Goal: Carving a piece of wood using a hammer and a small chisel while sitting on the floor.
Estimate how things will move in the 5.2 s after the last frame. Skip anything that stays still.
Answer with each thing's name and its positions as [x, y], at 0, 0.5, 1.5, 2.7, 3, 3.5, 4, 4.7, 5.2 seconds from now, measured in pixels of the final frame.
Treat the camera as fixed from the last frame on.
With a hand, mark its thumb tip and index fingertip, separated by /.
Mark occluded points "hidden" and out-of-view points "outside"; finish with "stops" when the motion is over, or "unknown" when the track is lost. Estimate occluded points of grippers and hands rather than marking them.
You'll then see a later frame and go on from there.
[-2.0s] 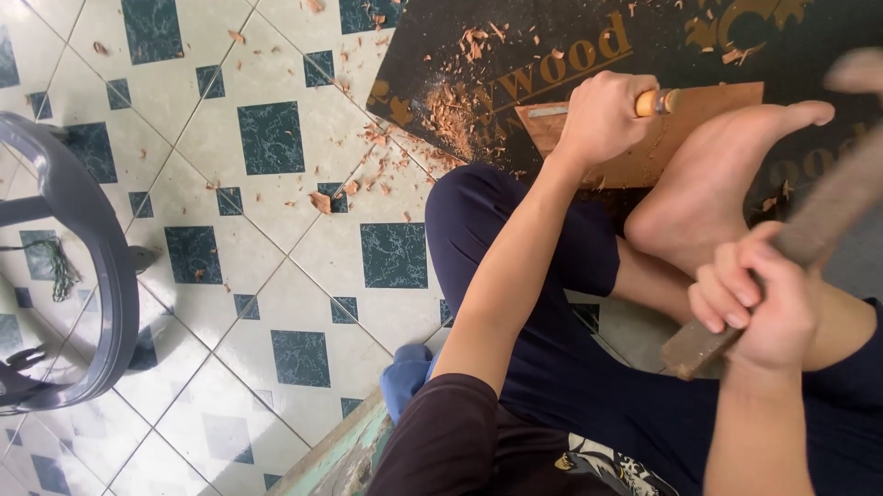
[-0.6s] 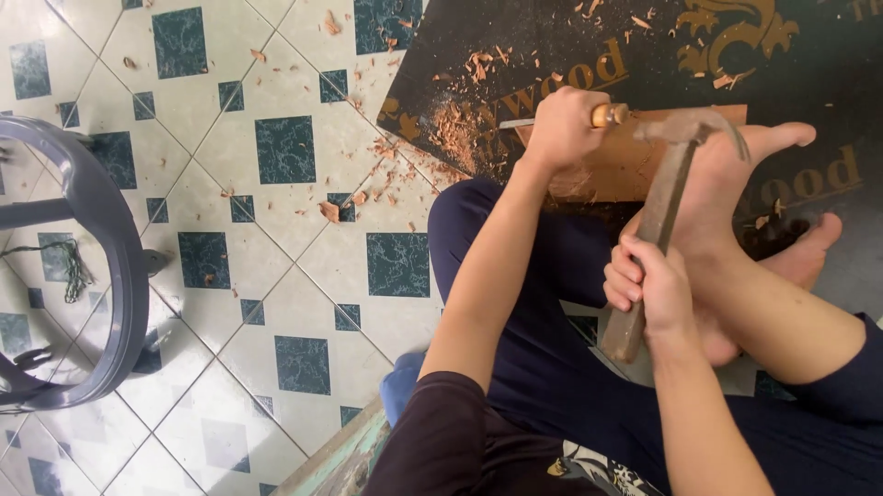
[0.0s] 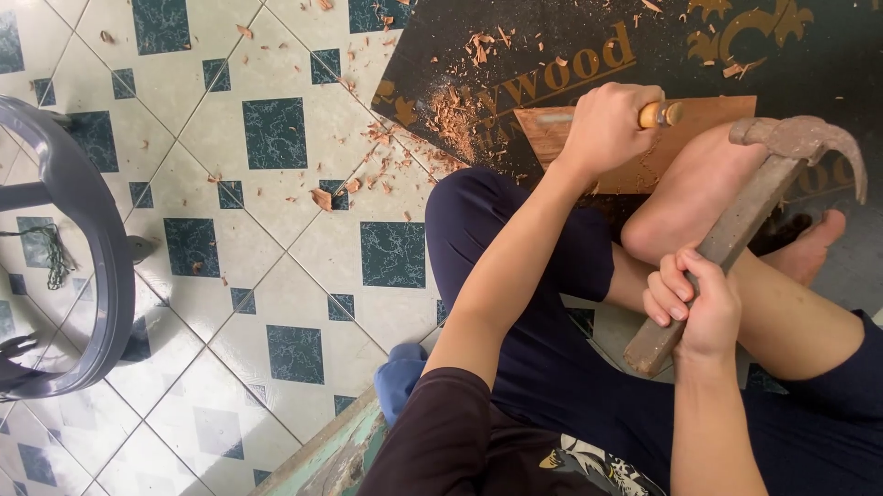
claw hammer with wooden handle: [735, 227] [752, 224] [703, 211] [750, 229] [742, 224] hidden hidden [707, 237] [684, 243]
left hand: [644, 122]/[642, 125] [649, 115]/[639, 120] [637, 119]/[627, 125] [647, 126]/[639, 129] [640, 124]/[629, 131] [640, 136]/[628, 132] [654, 135]/[642, 106] [647, 139]/[639, 133] [639, 133]/[626, 137]
right hand: [682, 254]/[686, 274] [683, 261]/[696, 282] [656, 235]/[673, 269] [692, 257]/[703, 278] [684, 253]/[695, 278] [694, 255]/[688, 274] [675, 256]/[668, 271] [654, 265]/[667, 291] [654, 267]/[662, 294]

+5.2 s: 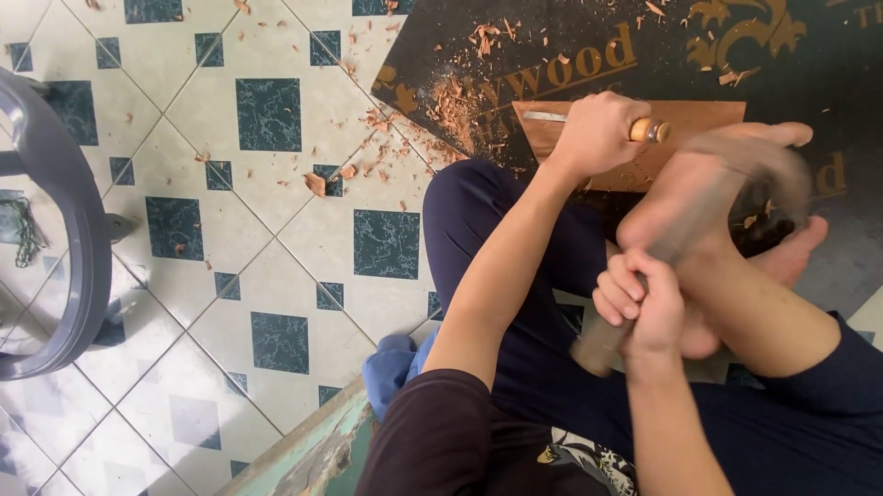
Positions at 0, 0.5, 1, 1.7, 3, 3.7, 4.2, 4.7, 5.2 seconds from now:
claw hammer with wooden handle: [679, 237] [662, 229] [671, 230] [749, 213] [698, 211] [803, 241] [829, 265] [766, 242] [697, 221]
small chisel with wooden handle: [599, 124] [574, 119] [590, 116] [583, 109] [600, 116] [602, 112] [594, 114] [588, 114] [581, 107]
left hand: [635, 131]/[622, 134] [619, 128]/[605, 133] [627, 124]/[616, 128] [623, 118]/[615, 121] [641, 118]/[631, 126] [649, 115]/[626, 125] [632, 121]/[620, 125] [631, 119]/[616, 124] [620, 113]/[612, 118]
right hand: [648, 260]/[656, 286] [626, 259]/[637, 281] [639, 253]/[651, 273] [688, 246]/[697, 270] [656, 233]/[670, 262] [734, 252]/[734, 274] [751, 266]/[756, 282] [693, 256]/[700, 281] [643, 237]/[653, 264]

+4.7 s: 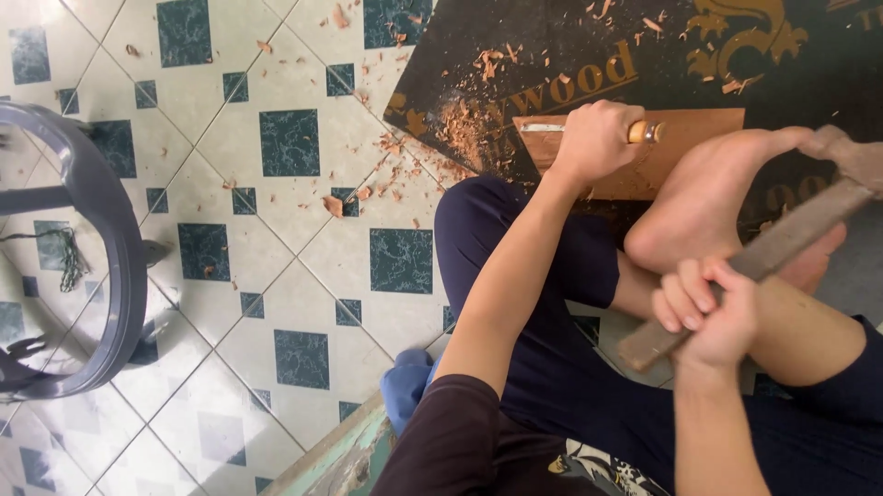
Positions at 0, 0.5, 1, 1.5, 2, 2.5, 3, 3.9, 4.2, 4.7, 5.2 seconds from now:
claw hammer with wooden handle: [773, 251] [703, 231] [807, 249] [769, 241] [718, 229] [726, 238] outside outside outside outside outside
small chisel with wooden handle: [593, 130] [587, 123] [611, 126] [609, 120] [602, 121] [588, 115] [597, 124] [570, 159] [549, 158] [546, 117] [518, 219]
left hand: [637, 133]/[622, 138] [626, 128]/[617, 133] [644, 133]/[641, 137] [644, 125]/[640, 128] [642, 132]/[627, 136] [626, 120]/[620, 130] [626, 130]/[616, 136] [601, 189]/[615, 131] [585, 204]/[588, 129] [582, 120]/[574, 131] [556, 265]/[546, 223]
right hand: [701, 266]/[709, 291] [650, 248]/[661, 275] [747, 270]/[752, 288] [702, 267]/[712, 291] [663, 252]/[670, 272] [681, 269]/[696, 297] outside outside outside outside outside

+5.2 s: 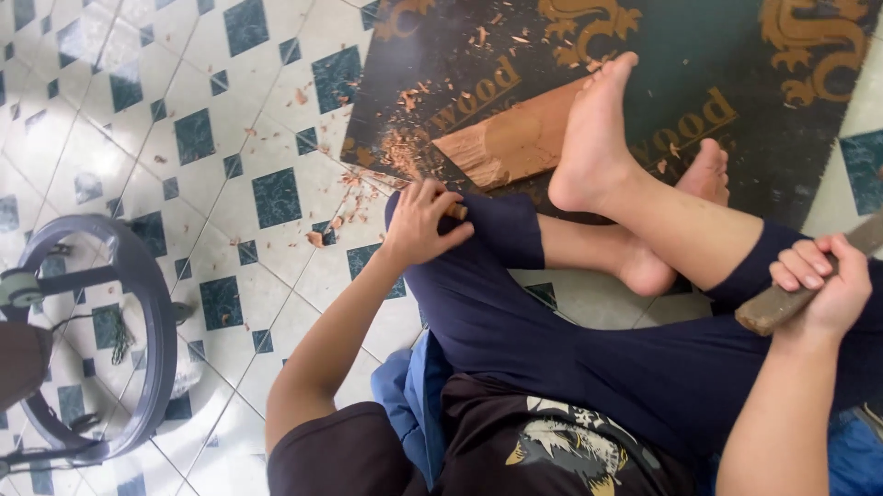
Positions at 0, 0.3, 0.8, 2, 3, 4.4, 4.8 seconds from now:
claw hammer with wooden handle: [855, 248] [794, 298] [819, 279] [738, 191] [708, 197] [721, 194] [735, 191]
small chisel with wooden handle: [430, 200] [426, 220] [427, 226] [425, 223] [423, 237] [425, 227] [427, 225]
left hand: [470, 230]/[456, 200] [450, 301]/[466, 237] [448, 291]/[463, 239] [452, 290]/[464, 241] [446, 297]/[461, 246] [452, 290]/[463, 244] [454, 289]/[464, 245]
right hand: [831, 239]/[828, 254] [834, 243]/[830, 254] [844, 236]/[837, 249] [719, 212]/[751, 238] [640, 192]/[679, 181] [691, 203]/[731, 207] [776, 156]/[775, 202]

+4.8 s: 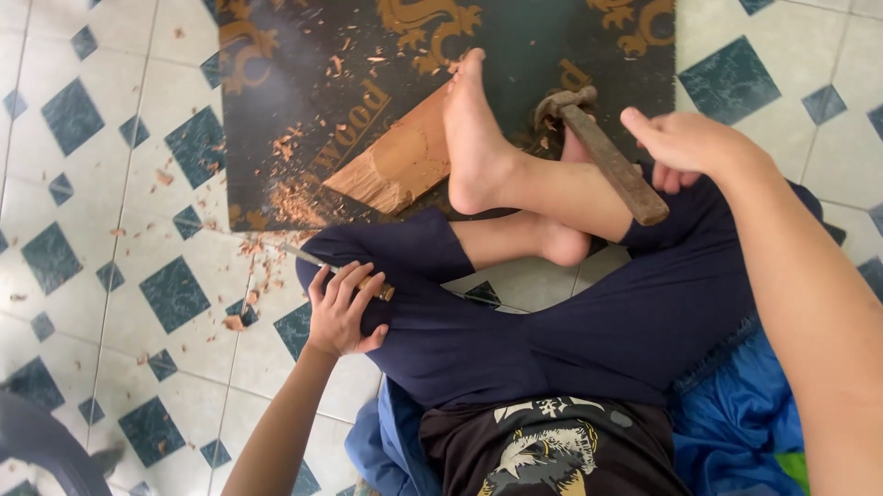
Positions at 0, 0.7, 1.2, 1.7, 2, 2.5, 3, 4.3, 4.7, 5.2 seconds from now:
right hand: [625, 107]/[640, 145] [636, 208]/[620, 190] [646, 242]/[648, 206] [610, 204]/[638, 180] [590, 218]/[627, 175] [613, 253]/[640, 211] [588, 241]/[617, 172] [588, 228]/[617, 171] [643, 181]/[629, 175] [623, 173]/[616, 167]

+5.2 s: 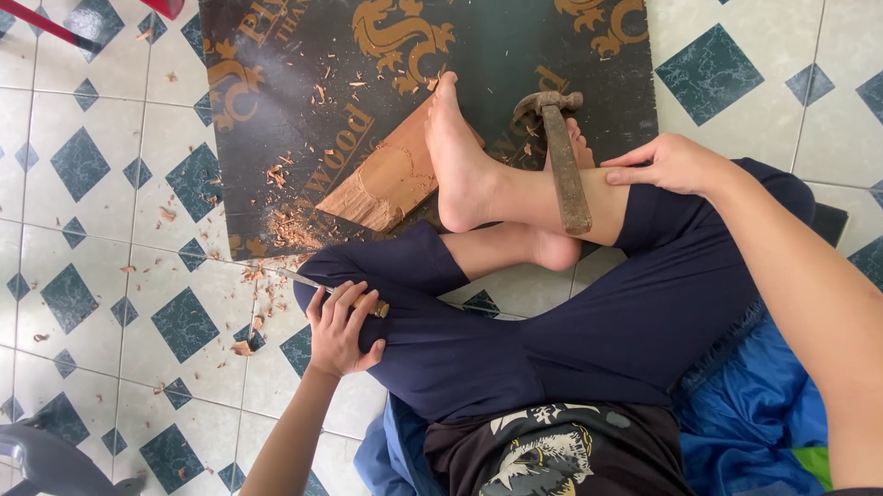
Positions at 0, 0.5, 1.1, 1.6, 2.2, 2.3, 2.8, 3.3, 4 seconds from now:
smartphone in pale case: [826, 227] [826, 227] [826, 227] [826, 227] [826, 227] [815, 250] [870, 233] outside hidden
right hand: [606, 176]/[600, 169] [603, 186]/[604, 168] [603, 167]/[605, 169] [794, 271]/[803, 264] [785, 280]/[803, 285] [791, 263]/[837, 274] [817, 243]/outside [849, 235]/outside [636, 166]/[623, 161]

